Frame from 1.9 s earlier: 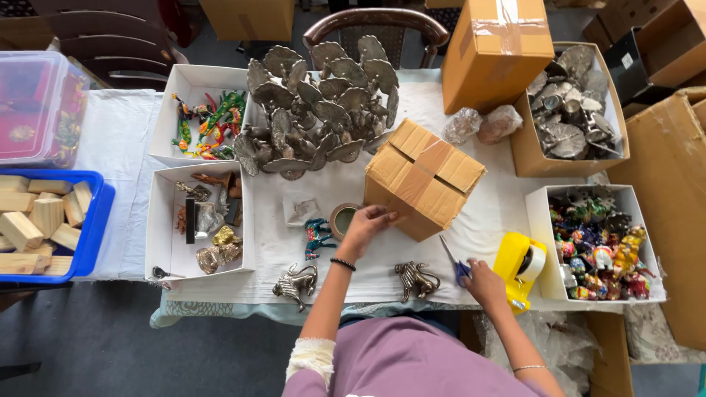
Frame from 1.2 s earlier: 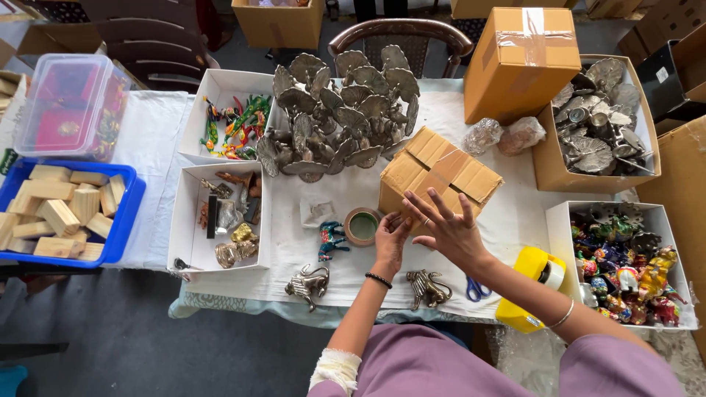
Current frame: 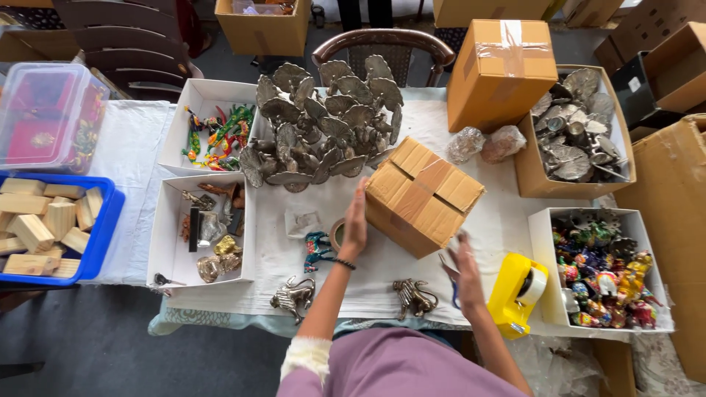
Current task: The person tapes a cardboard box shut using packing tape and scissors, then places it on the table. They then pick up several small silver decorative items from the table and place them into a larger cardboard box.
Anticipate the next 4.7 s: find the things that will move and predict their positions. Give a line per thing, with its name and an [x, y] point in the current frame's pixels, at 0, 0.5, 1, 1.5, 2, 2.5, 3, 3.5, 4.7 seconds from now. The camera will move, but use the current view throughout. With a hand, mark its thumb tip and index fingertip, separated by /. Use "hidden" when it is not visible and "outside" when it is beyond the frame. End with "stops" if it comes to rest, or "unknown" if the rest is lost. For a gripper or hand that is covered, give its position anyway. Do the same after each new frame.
brown packing tape roll: [341, 234] [341, 234] [337, 223] [364, 190] [411, 162] [426, 144] [426, 145] [428, 147] [421, 144]
left hand: [358, 193]/[364, 179] [382, 255]/[367, 230] [333, 226]/[331, 223] [343, 215]/[351, 203] [400, 196]/[405, 172] [409, 179]/[418, 162] [406, 178]/[415, 161] stops
right hand: [464, 247]/[468, 234] [461, 208]/[485, 188] [422, 201]/[428, 185] [382, 217]/[390, 173] [415, 194]/[423, 172] [438, 169]/[425, 158] [428, 170]/[424, 155] [427, 170]/[426, 157] [422, 164]/[422, 158]

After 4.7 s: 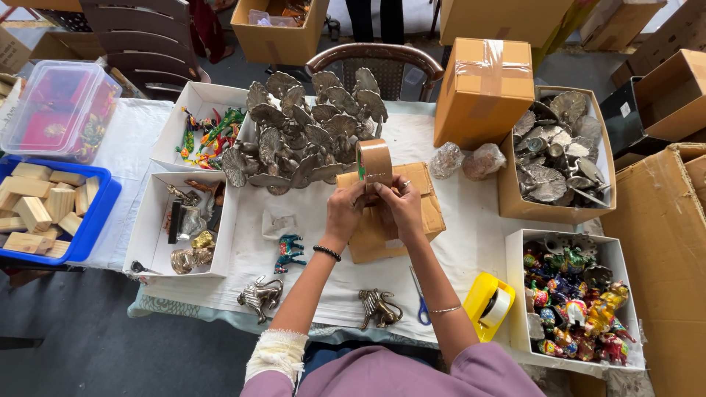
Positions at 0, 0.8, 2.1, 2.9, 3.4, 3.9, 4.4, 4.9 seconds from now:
brown packing tape roll: [374, 165] [375, 166] [367, 180] [365, 180] [366, 182] [364, 181] [354, 176] [356, 179]
left hand: [363, 195]/[369, 179] [363, 199]/[370, 183] [375, 205]/[354, 188] [364, 206]/[354, 188] [364, 208]/[357, 189] [357, 200]/[354, 186] [355, 201]/[347, 183] [351, 202]/[347, 185]
right hand: [379, 184]/[380, 179] [374, 189]/[380, 179] [388, 191]/[391, 187] [390, 196]/[388, 197] [391, 191]/[396, 181] [390, 193]/[394, 183] [375, 204]/[377, 193] [375, 204]/[380, 200]

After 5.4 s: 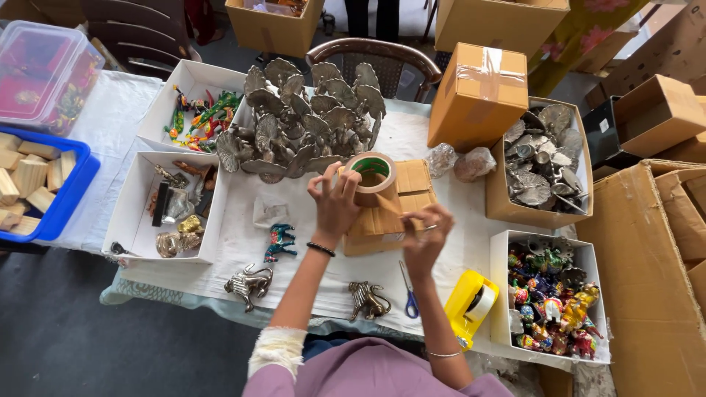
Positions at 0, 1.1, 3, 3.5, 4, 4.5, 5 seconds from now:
brown packing tape roll: [370, 179] [282, 203] hidden hidden [418, 85] [240, 187] [246, 218]
left hand: [352, 193]/[355, 176] [277, 205]/[290, 192] unknown
right hand: [405, 215]/[407, 213] [513, 179]/[515, 176] [457, 202]/[452, 200] [446, 217]/[442, 211] [459, 206]/[436, 202] [414, 223]/[441, 186] [364, 232]/[398, 193]

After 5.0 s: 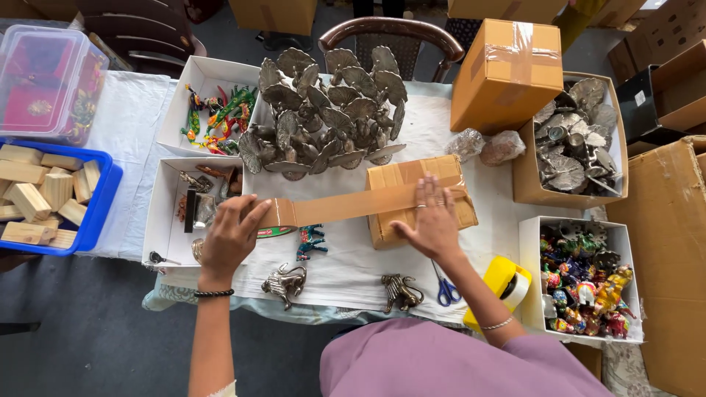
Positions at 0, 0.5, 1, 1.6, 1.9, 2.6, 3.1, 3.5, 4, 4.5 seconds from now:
small cardboard box: [419, 202] [419, 199] [422, 201] [420, 186] [432, 195] [428, 189] stops
brown packing tape roll: [271, 218] [282, 228] [325, 245] [331, 249] [348, 261] [375, 237] [380, 257] [355, 281] [351, 282] [346, 287]
blue-handled scissors: [443, 285] [443, 285] [443, 285] [443, 285] [443, 285] [439, 284] [426, 298] [419, 281] [403, 268] [440, 283]
left hand: [258, 218]/[268, 200] [268, 229]/[275, 211] [309, 247]/[316, 229] [320, 256]/[320, 236] [338, 264]/[345, 246] [379, 255]/[360, 233] [384, 250]/[381, 234] [367, 265]/[374, 258] [364, 269]/[369, 267] [354, 276]/[357, 273]
right hand: [391, 220]/[423, 177] [360, 227]/[388, 181] [466, 213]/[497, 175] [487, 155]/[473, 151] [501, 180]/[513, 164] [437, 300]/[449, 285] [428, 313]/[427, 298] [418, 296]/[419, 279] [407, 281]/[404, 264] [451, 291]/[448, 275]

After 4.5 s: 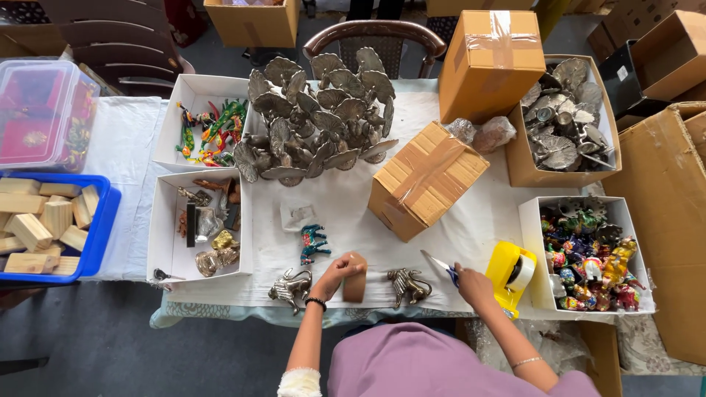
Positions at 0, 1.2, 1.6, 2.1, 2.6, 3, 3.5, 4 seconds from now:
brown packing tape roll: [354, 281] [369, 263] [371, 266] [365, 262] [372, 277] [378, 292] [398, 278] [467, 281]
left hand: [361, 269]/[364, 267] [370, 269]/[369, 267] [365, 274]/[366, 275] [370, 273]/[346, 263] [380, 292]/[376, 291] [372, 316]/[373, 303] [401, 306]/[401, 292] [449, 285]/[435, 250]
right hand: [458, 277]/[454, 262] [376, 289]/[378, 260] [373, 256]/[365, 247] [378, 269]/[378, 264] [368, 259]/[371, 253] [370, 259]/[370, 256] [409, 284]/[404, 251] [471, 297]/[474, 255]

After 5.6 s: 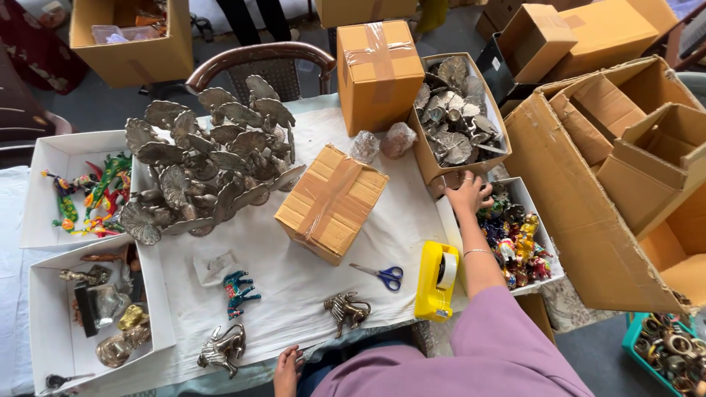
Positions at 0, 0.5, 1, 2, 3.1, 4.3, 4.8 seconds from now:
left hand: [294, 348]/[297, 342] [274, 274]/[272, 256] [290, 242]/[283, 230] [286, 223]/[292, 221] [279, 242]/[286, 240] [301, 250]/[299, 249] [307, 242]/[305, 242]
right hand: [440, 188]/[466, 172] [368, 248]/[378, 222] [331, 248]/[354, 218] [324, 241]/[357, 188] [316, 240]/[314, 243] [433, 310]/[434, 308] unknown

